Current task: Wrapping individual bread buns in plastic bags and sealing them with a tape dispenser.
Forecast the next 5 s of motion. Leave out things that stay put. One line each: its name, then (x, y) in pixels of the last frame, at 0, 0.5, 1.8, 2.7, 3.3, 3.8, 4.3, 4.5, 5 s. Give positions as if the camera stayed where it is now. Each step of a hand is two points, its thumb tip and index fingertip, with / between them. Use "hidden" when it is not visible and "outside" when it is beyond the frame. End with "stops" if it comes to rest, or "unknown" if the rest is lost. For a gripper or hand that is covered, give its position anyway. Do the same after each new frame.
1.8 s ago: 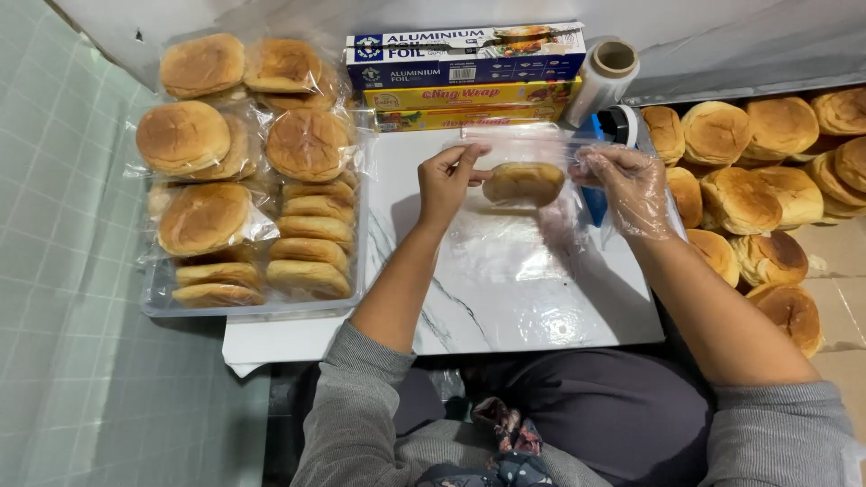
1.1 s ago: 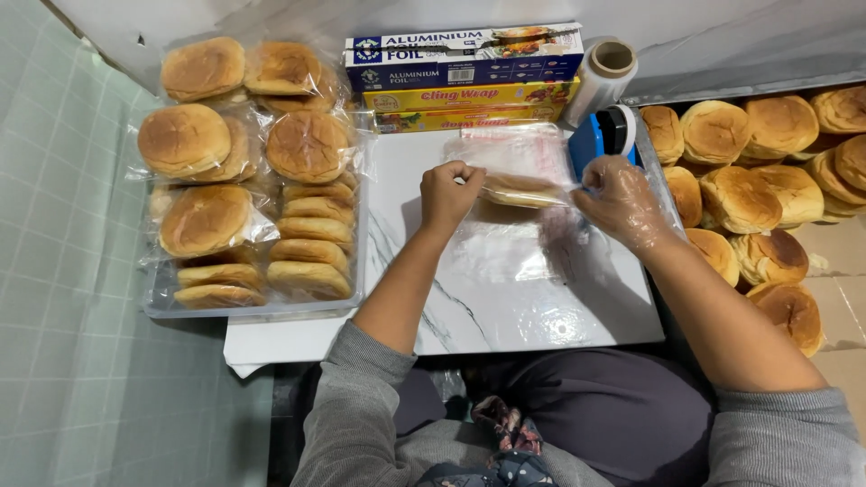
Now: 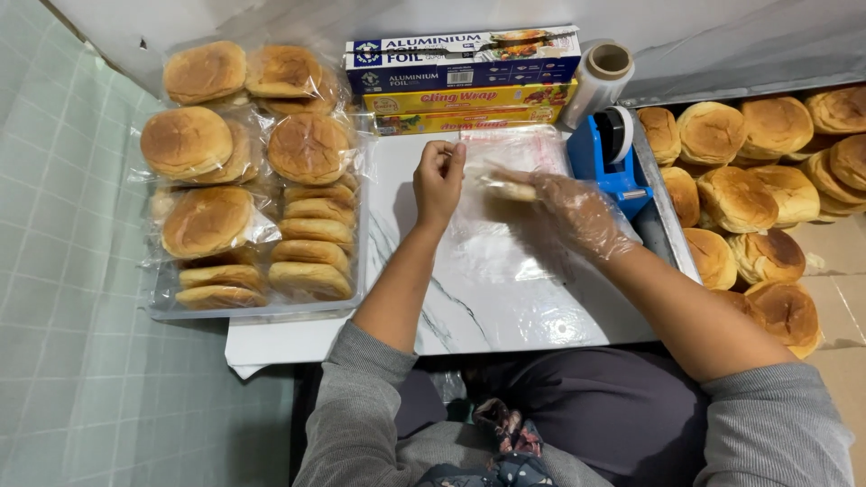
bread bun in clear plastic bag: (511, 185) (512, 190) (200, 210) (204, 217) stops
left hand: (459, 145)/(456, 154) (515, 185)/(512, 177) (176, 205)/(63, 239) (537, 199)/(550, 184) (539, 208)/(545, 184) (523, 190)/(533, 184) (524, 187)/(531, 184) (517, 185)/(525, 183) (511, 193)/(516, 175)
right hand: (527, 188)/(514, 170) (520, 207)/(522, 194) (526, 213)/(520, 211) (586, 159)/(591, 147) (595, 152)/(598, 144) (588, 157)/(585, 154) (585, 157)/(583, 156) (585, 158)/(582, 157) (578, 161)/(577, 156)

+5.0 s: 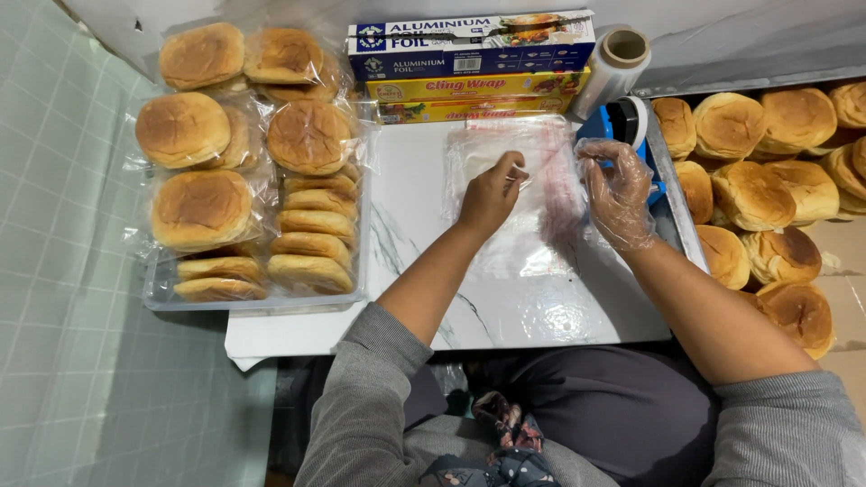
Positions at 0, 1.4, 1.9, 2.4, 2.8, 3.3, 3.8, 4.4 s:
clear plastic bag: (522, 189) (535, 168) (535, 171) (537, 170) (551, 167) (579, 176) (585, 165) (581, 179)
left hand: (518, 186)/(524, 167) (524, 170)/(513, 137) (525, 169)/(519, 164) (515, 166)/(506, 155) (515, 157)/(523, 156) (518, 162)/(536, 159) (506, 150)/(539, 148) (510, 150)/(555, 153)
right hand: (589, 154)/(588, 149) (586, 160)/(596, 140) (570, 174)/(569, 169) (588, 160)/(566, 157) (602, 155)/(564, 145) (556, 168)/(532, 169) (606, 159)/(547, 150) (589, 158)/(524, 162)

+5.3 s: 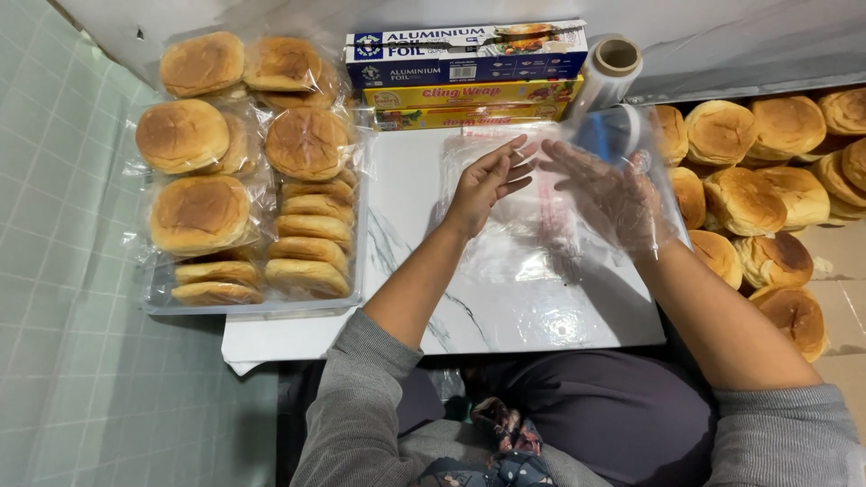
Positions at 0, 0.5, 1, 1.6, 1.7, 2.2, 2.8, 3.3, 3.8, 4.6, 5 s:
clear plastic bag: (594, 181) (593, 183) (595, 182) (595, 194) (592, 197) (586, 197) (581, 189) (595, 175) (569, 214) (559, 155) (561, 154)
left hand: (508, 154)/(525, 136) (512, 157)/(531, 154) (506, 154)/(530, 149) (512, 156)/(537, 155) (511, 158)/(537, 155) (510, 158)/(542, 151) (507, 154)/(538, 144) (512, 159)/(533, 149) (528, 174)/(537, 168) (492, 153)/(511, 150) (490, 152)/(517, 151)
right hand: (637, 151)/(553, 146) (617, 162)/(541, 153) (625, 154)/(554, 139) (605, 166)/(536, 165) (604, 165)/(531, 170) (596, 170)/(533, 177) (582, 170)/(530, 174) (633, 151)/(587, 115) (576, 164)/(526, 154) (799, 140)/(798, 133) (752, 190)/(774, 196)

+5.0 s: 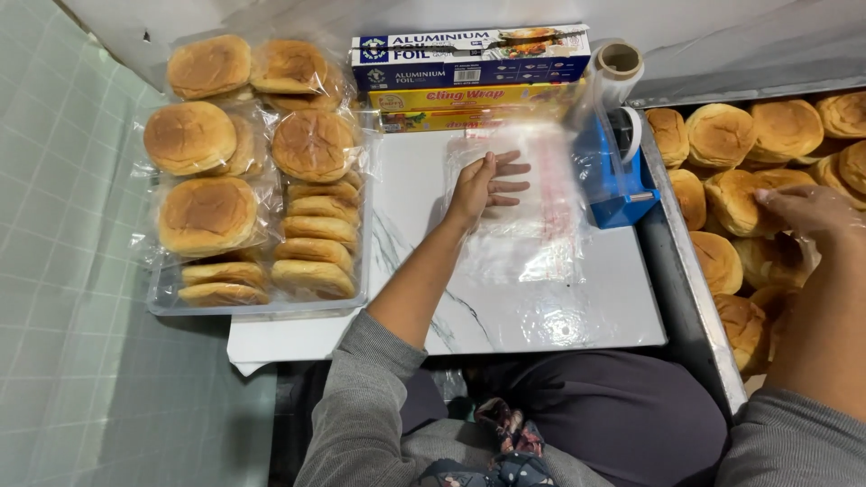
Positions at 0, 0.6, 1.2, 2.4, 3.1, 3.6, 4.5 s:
round golden bread bun: (746, 202) (791, 172) (655, 158) (568, 181) (546, 170) (554, 183) (583, 153)
clear plastic bag: (562, 156) (562, 158) (558, 172) (569, 189) (550, 177) (564, 191) (578, 161)
left hand: (491, 153)/(518, 153) (493, 153)/(524, 158) (502, 158)/(525, 170) (540, 205)/(528, 159) (533, 198)/(522, 159) (538, 217)/(526, 161) (558, 213)/(543, 175)
right hand: (750, 191)/(772, 197) (783, 166)/(792, 156) (657, 171)/(659, 138) (579, 183)/(591, 168) (600, 171)/(609, 144) (579, 202)/(583, 181) (578, 178)/(586, 166)

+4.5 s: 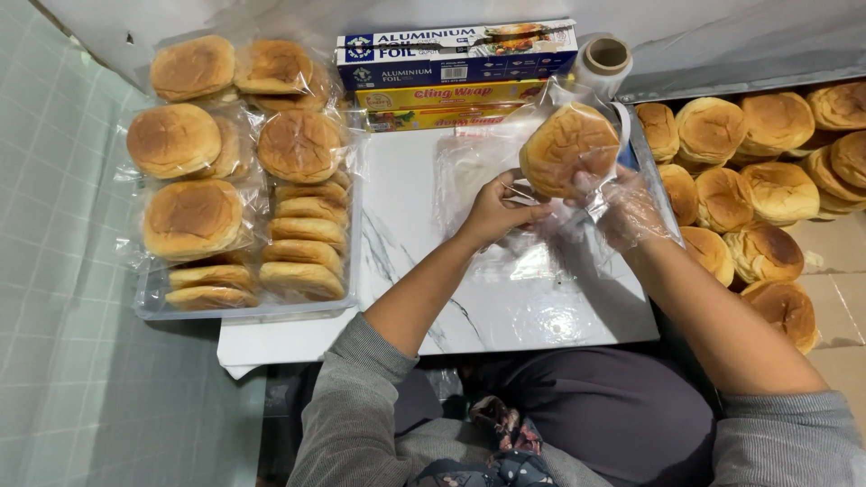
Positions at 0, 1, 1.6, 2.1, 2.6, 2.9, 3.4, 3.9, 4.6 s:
round golden bread bun: (570, 152) (550, 162) (528, 185) (495, 149) (517, 163) (522, 181) (542, 203) (511, 180) (515, 186)
clear plastic bag: (568, 158) (561, 167) (545, 192) (515, 149) (539, 155) (537, 168) (538, 188) (518, 169) (523, 181)
left hand: (550, 212)/(534, 173) (480, 155)/(503, 130) (527, 217)/(523, 171) (490, 157)/(481, 145) (514, 175)/(509, 159) (502, 169)/(501, 146) (504, 162)/(509, 163) (480, 141)/(487, 149) (485, 160)/(479, 177)
right hand: (568, 176)/(576, 163) (558, 171)/(567, 160) (541, 206)/(539, 187) (579, 172)/(588, 172) (577, 164)/(565, 150) (586, 163)/(570, 158) (580, 173)/(564, 170) (579, 163)/(578, 158) (583, 171)/(596, 149)

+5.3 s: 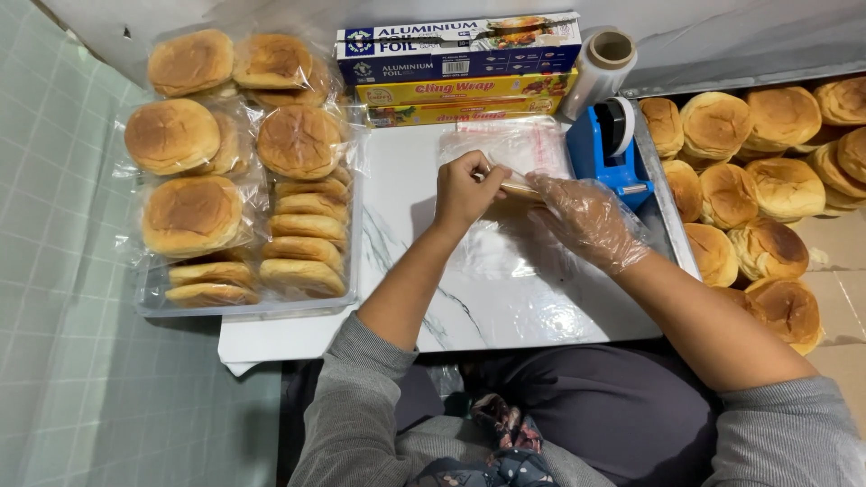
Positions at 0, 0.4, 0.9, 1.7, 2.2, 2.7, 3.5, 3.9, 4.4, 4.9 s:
round golden bread bun: (521, 189) (515, 193) (543, 164) (506, 163) (532, 203) (535, 231) (537, 233) (511, 181) (383, 153) (118, 112)
clear plastic bag: (521, 185) (515, 190) (543, 168) (505, 165) (528, 206) (528, 235) (531, 237) (508, 187) (385, 160) (123, 114)
left hand: (500, 170)/(493, 183) (487, 176)/(489, 150) (522, 175)/(521, 150) (498, 159)/(498, 146) (535, 205)/(542, 157) (535, 234)/(545, 168) (534, 238)/(547, 183) (508, 188)/(497, 137) (339, 157)/(363, 143) (113, 116)/(33, 137)
right hand: (535, 203)/(533, 177) (532, 208)/(532, 188) (553, 183)/(557, 166) (560, 177)/(558, 172) (572, 168)/(573, 175) (545, 196)/(541, 187) (558, 186)/(558, 189) (580, 167)/(571, 160) (529, 237)/(522, 206) (528, 236)/(518, 202)

